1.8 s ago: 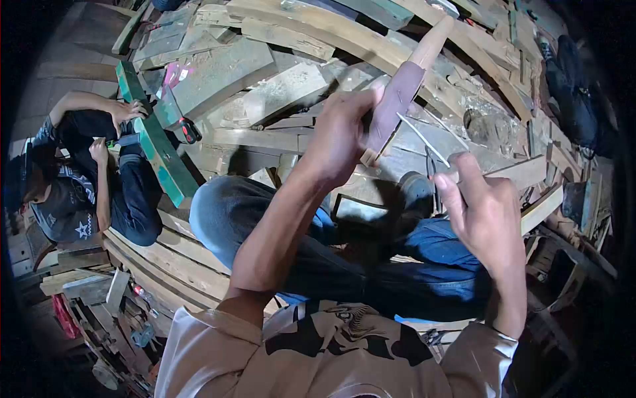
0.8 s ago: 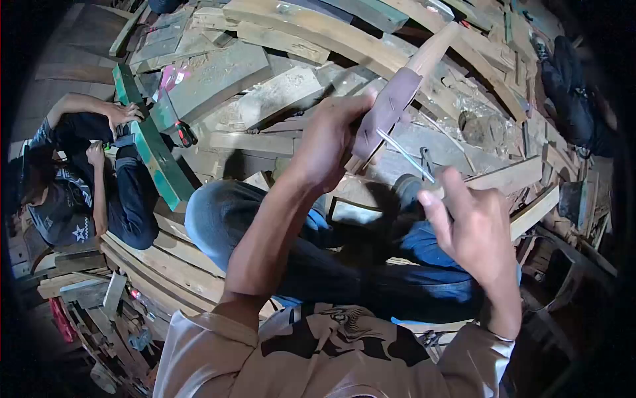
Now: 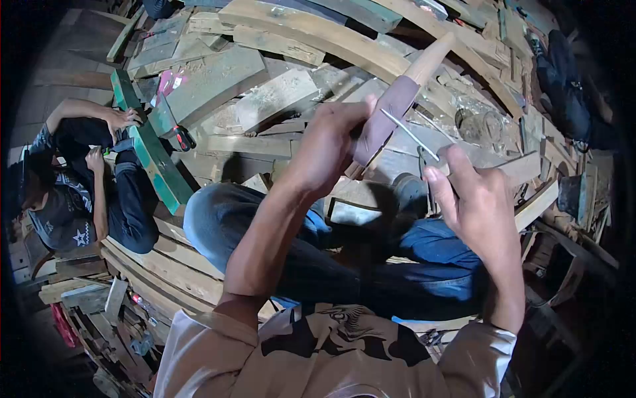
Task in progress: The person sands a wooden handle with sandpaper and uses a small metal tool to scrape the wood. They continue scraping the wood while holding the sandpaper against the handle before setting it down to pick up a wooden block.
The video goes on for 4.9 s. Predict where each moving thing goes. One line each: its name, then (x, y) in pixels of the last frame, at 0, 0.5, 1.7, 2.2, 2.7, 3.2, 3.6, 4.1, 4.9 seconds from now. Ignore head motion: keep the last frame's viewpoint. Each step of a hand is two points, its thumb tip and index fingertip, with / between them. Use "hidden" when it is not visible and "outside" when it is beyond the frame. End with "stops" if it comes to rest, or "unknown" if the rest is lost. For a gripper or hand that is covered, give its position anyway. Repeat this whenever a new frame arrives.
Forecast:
wooden stick wrapped in purple sandpaper: (399, 98) (395, 91) (400, 61) (412, 55) (434, 116) (356, 75) (330, 89) (314, 87) (377, 75)
narrow metal chisel with wooden handle: (446, 169) (440, 171) hidden (515, 140) (466, 182) (455, 93) (452, 81) (452, 82) (498, 177)
left hand: (368, 97)/(390, 113) (364, 92)/(371, 133) (404, 118)/(393, 124) (366, 81)/(402, 95) (398, 129)/(425, 153) (344, 100)/(374, 85) (337, 84)/(349, 86) (320, 82)/(336, 78) (383, 143)/(365, 78)

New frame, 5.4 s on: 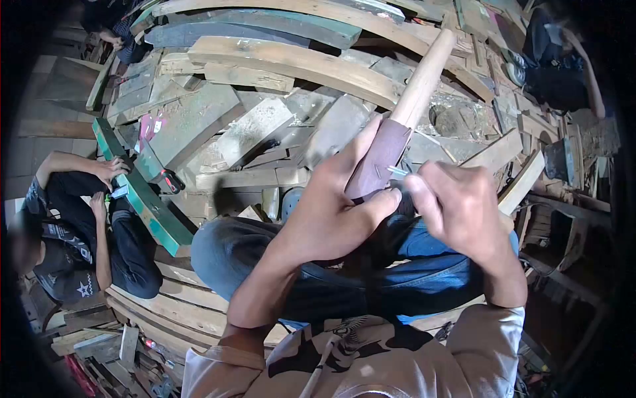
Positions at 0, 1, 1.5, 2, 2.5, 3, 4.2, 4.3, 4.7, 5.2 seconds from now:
wooden stick wrapped in purple sandpaper: (395, 131) (392, 131) (395, 125) (396, 151) (394, 164) (392, 161) (384, 128) stops
narrow metal chisel with wooden handle: (442, 189) (440, 196) (450, 187) (447, 198) (446, 199) (443, 198) (438, 196) (436, 202) (436, 198) (439, 196)
left hand: (392, 198)/(380, 125) (388, 187)/(381, 119) (385, 189)/(378, 120) (383, 208)/(390, 143) (369, 213)/(394, 157) (371, 209)/(388, 153) (387, 201)/(374, 134) (386, 195)/(373, 125) (380, 193)/(370, 120) (385, 200)/(379, 122)
right hand: (407, 181)/(429, 186) (410, 175)/(432, 187) (403, 176)/(428, 178) (400, 190)/(425, 186) (397, 197)/(420, 190) (394, 194)/(418, 190) (394, 183)/(417, 181) (389, 193)/(412, 189) (391, 188)/(413, 185) (397, 175)/(420, 173)

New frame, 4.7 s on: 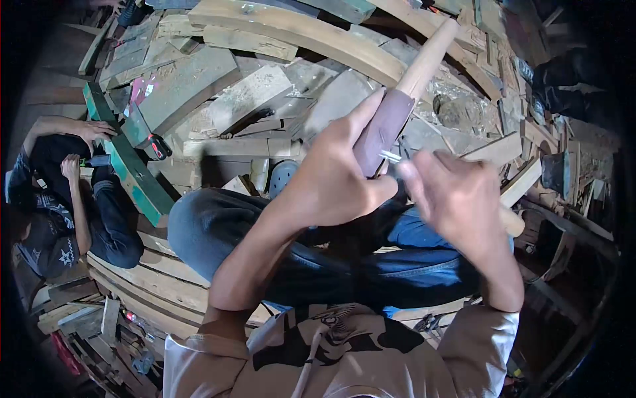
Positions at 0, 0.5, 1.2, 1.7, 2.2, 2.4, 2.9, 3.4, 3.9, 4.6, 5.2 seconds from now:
wooden stick wrapped in purple sandpaper: (400, 99) (403, 103) (405, 104) (411, 110) (410, 114) (418, 126) (424, 138) (418, 138) (414, 144) hidden hidden
narrow metal chisel with wooden handle: (449, 187) (453, 185) (458, 177) (436, 145) (444, 167) (429, 172) (421, 182) (411, 174) (409, 177) (378, 178) (358, 178)
left hand: (388, 173)/(385, 91) (394, 182)/(396, 94) (385, 173)/(391, 89) (382, 170)/(389, 96) (405, 180)/(390, 133) (400, 195)/(392, 151) (416, 211)/(397, 168) (396, 195)/(396, 149) (390, 201)/(389, 157) (396, 162)/(405, 152) (402, 150)/(405, 137)
right hand: (401, 169)/(425, 169) (410, 156)/(434, 157) (411, 149)/(431, 152) (422, 141)/(434, 148) (487, 128)/(458, 142) (485, 138)/(451, 148) (526, 134)/(514, 92) unknown

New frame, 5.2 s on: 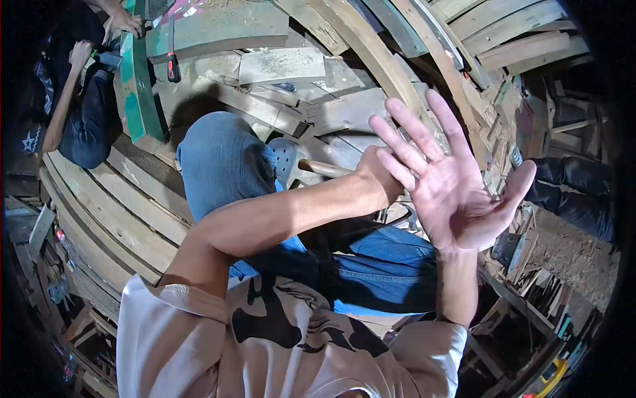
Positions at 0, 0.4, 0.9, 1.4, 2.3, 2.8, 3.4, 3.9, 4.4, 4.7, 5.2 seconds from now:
wooden stick wrapped in purple sandpaper: hidden (421, 179) (427, 177) (420, 189) hidden hidden (419, 148) (419, 150) (408, 135) (404, 136) (413, 128)
narrow metal chisel with wooden handle: (363, 176) (361, 182) (371, 179) (365, 193) (360, 190) (365, 171) (370, 155) (391, 167) (389, 155) (359, 159) (390, 148)
left hand: (409, 169)/(415, 160) (402, 183)/(404, 175) (397, 189)/(405, 183) (387, 204)/(386, 196) (398, 192)/(395, 197) (400, 170)/(400, 176) (399, 159)/(396, 158) (401, 165)/(397, 157) (391, 145)/(389, 144) (384, 142)/(383, 140) (387, 139)/(390, 128)
right hand: (537, 160)/(430, 91) (554, 173)/(471, 83) (504, 159)/(507, 128) (436, 161)/(450, 131) (517, 168)/(428, 116) (504, 216)/(444, 121) (329, 278)/(340, 172) (324, 289)/(328, 181) (302, 248)/(305, 167) (292, 273)/(279, 197) (316, 251)/(304, 180)

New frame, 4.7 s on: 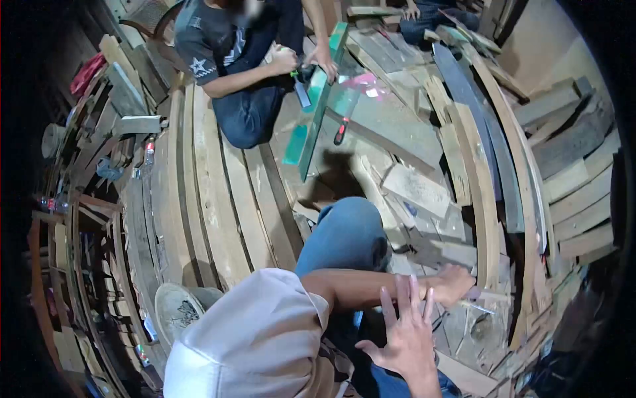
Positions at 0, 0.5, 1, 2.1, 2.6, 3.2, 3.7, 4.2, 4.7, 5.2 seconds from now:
wooden stick wrapped in purple sandpaper: (476, 294) (485, 290) (521, 278) (524, 279) (527, 283) (522, 284) (516, 287) (510, 291) (508, 295) (519, 273)
narrow metal chisel with wooden handle: (437, 296) (463, 297) (494, 312) (501, 331) (509, 328) (499, 324) (510, 317) (502, 317) (485, 317) (519, 331)
left hand: (461, 292)/(460, 290) (465, 290)/(471, 284) (495, 320)/(508, 282) (509, 312)/(507, 296) (509, 308)/(513, 293) (499, 307)/(511, 288) (494, 305)/(496, 300) (490, 309)/(491, 303) (486, 311)/(489, 305) (497, 298)/(507, 282)
right hand: (360, 340)/(390, 289) (389, 335)/(418, 288) (495, 317)/(518, 305) (494, 327)/(506, 319) (498, 325)/(511, 317) (497, 318)/(504, 324) (496, 313)/(502, 320) (499, 312)/(499, 318) (494, 313)/(487, 323) (522, 322)/(514, 327)

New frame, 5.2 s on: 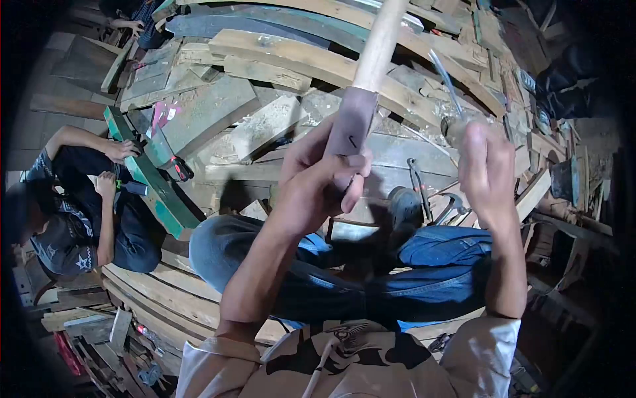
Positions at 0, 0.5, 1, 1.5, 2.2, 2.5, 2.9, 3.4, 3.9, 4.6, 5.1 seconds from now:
wooden stick wrapped in purple sandpaper: (362, 95) (374, 98) (370, 105) (372, 103) (368, 101) (382, 109) (387, 109) (392, 118) (340, 80) (383, 104) (385, 105)
narrow metal chisel with wooden handle: (467, 132) (428, 157) (427, 144) (429, 161) (421, 166) (417, 168) (419, 167) (422, 176) (426, 167) stops
left hand: (361, 160)/(369, 117) (371, 158)/(374, 122) (369, 158)/(373, 140) (371, 161)/(377, 132) (366, 161)/(367, 122) (378, 166)/(379, 143) (378, 170)/(381, 158) (372, 174)/(376, 151) (357, 134)/(352, 116) (382, 164)/(376, 124) (381, 162)/(376, 122)
right hand: (455, 124)/(456, 133) (409, 159)/(436, 156) (403, 159)/(425, 150) (409, 169)/(430, 158) (403, 171)/(408, 152) (399, 174)/(406, 155) (402, 175)/(411, 155) (404, 179)/(414, 159) (412, 172)/(422, 150) (398, 175)/(411, 155) (402, 173)/(416, 155)

